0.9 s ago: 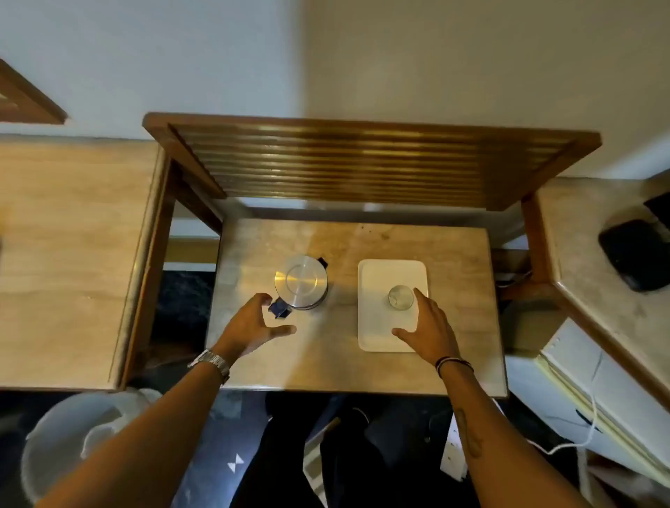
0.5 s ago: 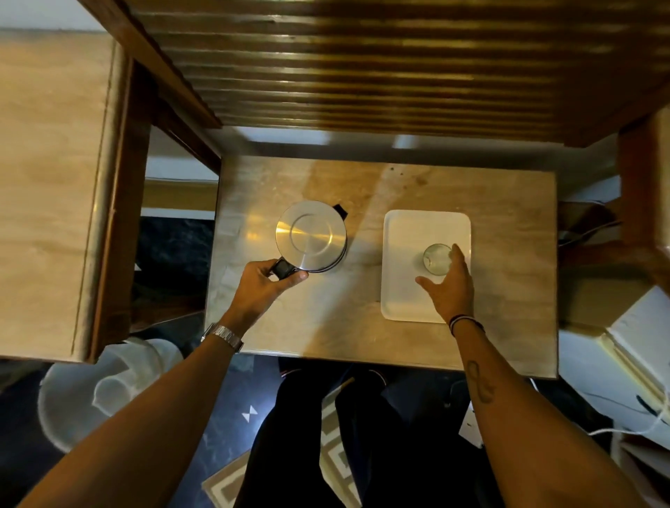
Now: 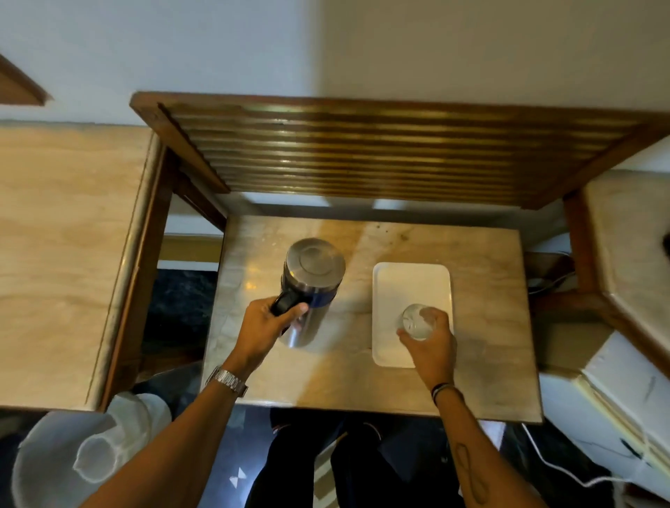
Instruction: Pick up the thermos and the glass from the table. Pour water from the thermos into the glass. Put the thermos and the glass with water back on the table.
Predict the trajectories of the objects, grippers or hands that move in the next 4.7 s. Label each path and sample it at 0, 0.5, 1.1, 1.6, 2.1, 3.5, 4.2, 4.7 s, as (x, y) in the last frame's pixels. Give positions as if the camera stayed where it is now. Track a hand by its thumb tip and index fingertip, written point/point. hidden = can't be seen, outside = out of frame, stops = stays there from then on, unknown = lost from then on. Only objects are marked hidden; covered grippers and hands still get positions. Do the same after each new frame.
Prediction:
steel thermos with blue band: (309, 290) (90, 304) hidden hidden hidden hidden hidden (217, 102)
clear drinking glass: (417, 322) (485, 269) hidden hidden hidden hidden hidden outside
left hand: (304, 309)/(298, 320) outside unknown
right hand: (397, 335)/(423, 316) (422, 310)/(491, 220) unknown

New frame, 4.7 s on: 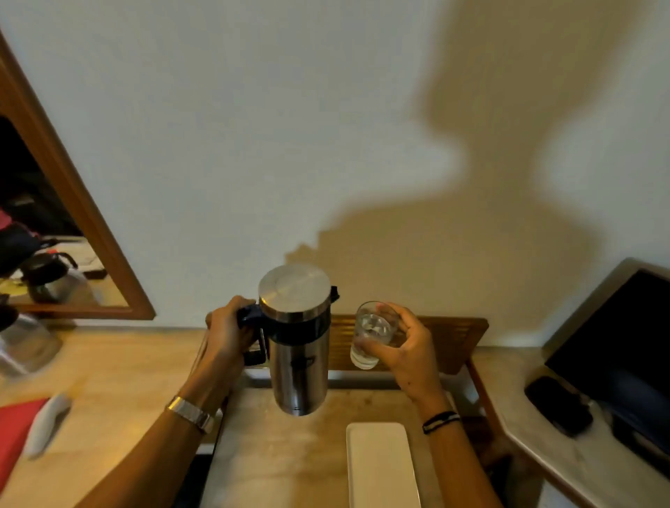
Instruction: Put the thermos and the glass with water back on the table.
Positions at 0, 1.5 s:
steel thermos with blue band: (297, 339) (295, 447)
clear drinking glass: (372, 335) (379, 465)
left hand: (251, 305)/(255, 313) (268, 445)/(276, 454)
right hand: (357, 341)/(376, 308) (368, 481)/(384, 453)

